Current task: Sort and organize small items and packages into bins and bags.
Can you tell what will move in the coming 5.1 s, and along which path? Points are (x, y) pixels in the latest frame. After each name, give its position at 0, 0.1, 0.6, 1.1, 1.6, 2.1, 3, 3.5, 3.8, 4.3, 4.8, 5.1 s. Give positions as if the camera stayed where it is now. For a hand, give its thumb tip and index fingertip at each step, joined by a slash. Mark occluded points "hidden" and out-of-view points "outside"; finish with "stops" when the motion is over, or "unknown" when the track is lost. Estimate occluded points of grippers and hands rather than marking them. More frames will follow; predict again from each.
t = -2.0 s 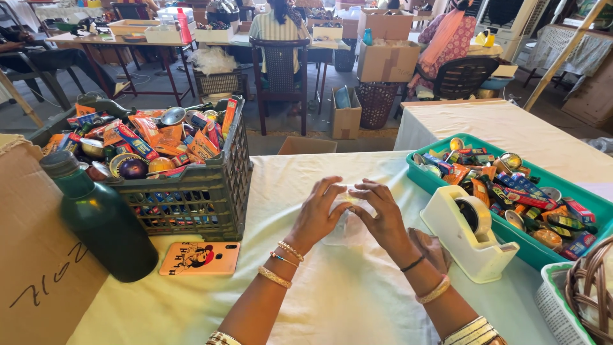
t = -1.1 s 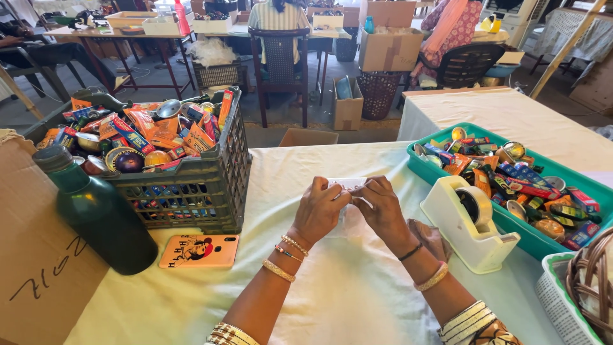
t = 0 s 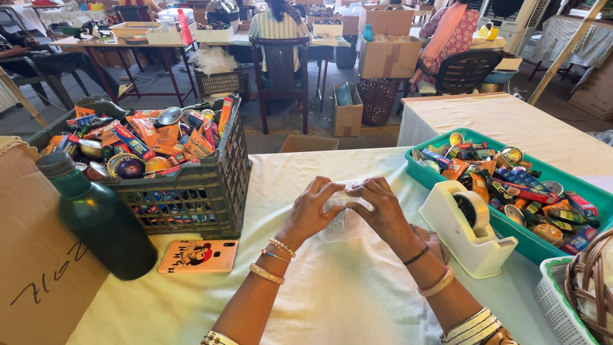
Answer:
strip of clear tape: hidden hidden hidden hidden hidden hidden (498, 227) (500, 265) (492, 262) (435, 256) (348, 211) (345, 207)
left hand: (343, 208)/(342, 186) (342, 207)/(343, 185) (343, 207)/(345, 190) (335, 208)/(343, 191) (337, 206)/(351, 194) (337, 208)/(351, 197) (334, 210)/(346, 200) (335, 211)/(347, 200) (335, 211)/(347, 199) stops
right hand: (348, 205)/(349, 192) (348, 208)/(348, 191) (350, 202)/(349, 190) (349, 203)/(351, 192) (351, 202)/(361, 183) (467, 219)/(471, 210) (509, 230)/(506, 231) (508, 255)/(506, 258) (506, 256)/(503, 258) (440, 261)/(439, 258) (356, 209)/(354, 211) (352, 206)/(348, 208)

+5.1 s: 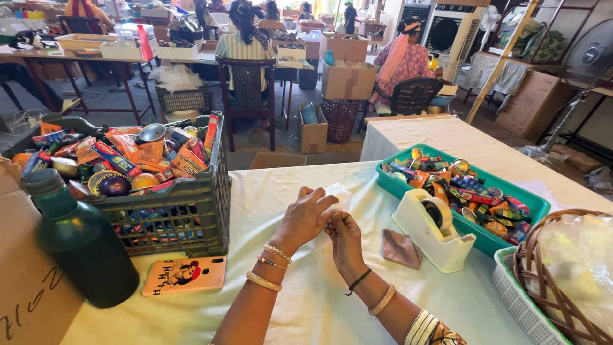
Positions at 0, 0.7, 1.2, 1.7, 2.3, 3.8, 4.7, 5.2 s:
bubble-wrapped clear plastic box: (332, 207) (345, 203) (351, 207) (347, 208) (348, 213) (347, 199) (323, 212) (321, 217)
left hand: (326, 215)/(336, 200) (332, 211)/(337, 201) (333, 209)/(335, 201) (333, 211)/(337, 203) (334, 215)/(334, 203) (349, 234)/(364, 228) (299, 201)/(296, 190) (296, 197)/(296, 203)
right hand: (336, 213)/(333, 215) (336, 212)/(332, 215) (332, 231)/(332, 230) (336, 211)/(335, 213) (328, 212)/(343, 209) (360, 199)/(351, 192) (349, 204)/(337, 206) (344, 204)/(334, 213)

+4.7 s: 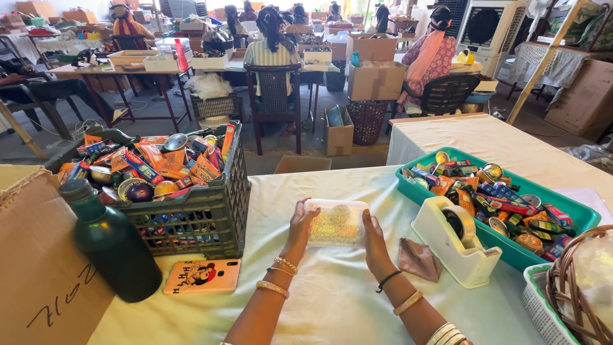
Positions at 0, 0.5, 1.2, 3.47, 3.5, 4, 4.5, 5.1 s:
bubble-wrapped clear plastic box: (336, 222) (335, 227) (331, 207) (278, 191) stops
left hand: (316, 208)/(314, 197) (313, 204)/(314, 210) (311, 260)/(316, 243) outside outside (388, 326)/(395, 321) (386, 326)/(391, 322) (324, 259)/(328, 251)
right hand: (368, 212)/(357, 214) (364, 212)/(354, 221) (356, 197)/(354, 199) (395, 314)/(392, 282) (396, 317)/(392, 285) (490, 188)/(487, 186) (492, 201)/(501, 203) (354, 257)/(351, 254)

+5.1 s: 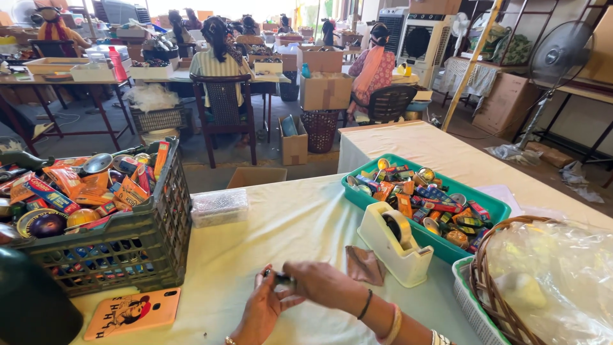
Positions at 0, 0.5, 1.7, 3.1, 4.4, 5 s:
small brown cloth: (365, 265) (365, 265) (373, 280) (290, 280) (301, 257) (294, 298)
miniature dark green bottle: (280, 278) (279, 299) (273, 297) (287, 273) (249, 286) (249, 286)
small orange packet: hidden hidden (295, 288) (295, 288) (293, 271) (278, 276)
left hand: (270, 274)/(275, 266) (281, 282)/(277, 269) (264, 271)/(270, 267) (273, 272)/(280, 252) (303, 287)/(306, 269) (271, 265)/(280, 265)
right hand: (298, 270)/(297, 267) (391, 205)/(397, 199) (358, 276)/(354, 261) (287, 277)/(283, 259) (301, 256)/(295, 251) (288, 279)/(288, 264)

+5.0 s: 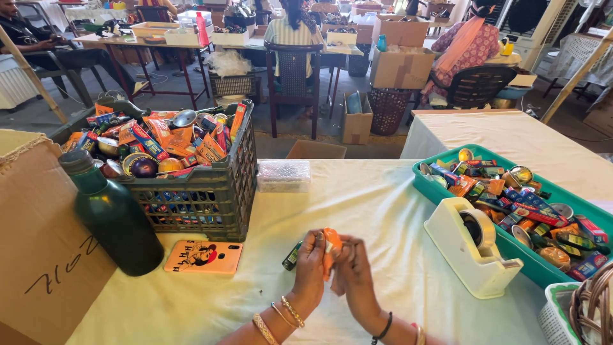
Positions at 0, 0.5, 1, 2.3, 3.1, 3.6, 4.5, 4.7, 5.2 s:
small brown cloth: (340, 271) (340, 248) hidden (362, 229) hidden hidden (357, 239) (353, 232) (370, 238)
small orange packet: (329, 248) (333, 251) (339, 252) (335, 265) stops
miniature golden pot: hidden hidden hidden hidden hidden (565, 222) (358, 259) (355, 244) (344, 249)
left hand: (321, 236)/(330, 237) (332, 248)/(352, 242) (348, 256)/(353, 247) (450, 224)/(448, 216) (565, 255)/(553, 233) (567, 236)/(560, 207) (354, 240)/(361, 237) (366, 248)/(360, 239) (331, 244)/(330, 235)
right hand: (337, 252)/(338, 237) (348, 255)/(339, 241) (352, 250)/(347, 235) (357, 244)/(358, 230) (361, 240)/(365, 233) (360, 242)/(364, 235) (356, 233)/(342, 227) (366, 235)/(346, 227) (376, 222)/(363, 225)

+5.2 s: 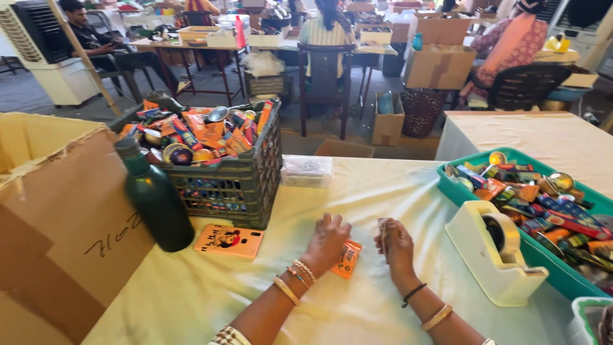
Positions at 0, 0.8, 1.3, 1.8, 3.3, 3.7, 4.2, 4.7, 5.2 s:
small brown cloth: (385, 237) (379, 236) (377, 237) (377, 235) hidden (357, 250) (358, 268) (387, 273) (408, 285)
miniature golden pot: (359, 243) (341, 251) (341, 251) (341, 251) (341, 251) (341, 251) (341, 251) (341, 251) hidden
miniature blue toothpaste box: hidden hidden hidden hidden (360, 241) (335, 220) (327, 275) (337, 276) (344, 289)
left hand: (345, 239)/(345, 230) (257, 141)/(247, 137) (223, 154)/(222, 145) (274, 112)/(271, 102) (369, 250)/(355, 226) (337, 220)/(327, 197) (342, 264)/(337, 242) (356, 266)/(345, 243) (369, 268)/(367, 253)
right hand: (392, 221)/(380, 223) (382, 224)/(373, 232) (380, 225)/(374, 236) (380, 226)/(373, 237) (372, 253)/(353, 242) (356, 256)/(355, 252) (343, 288)/(350, 251) (376, 251)/(372, 244) (408, 261)/(412, 235)

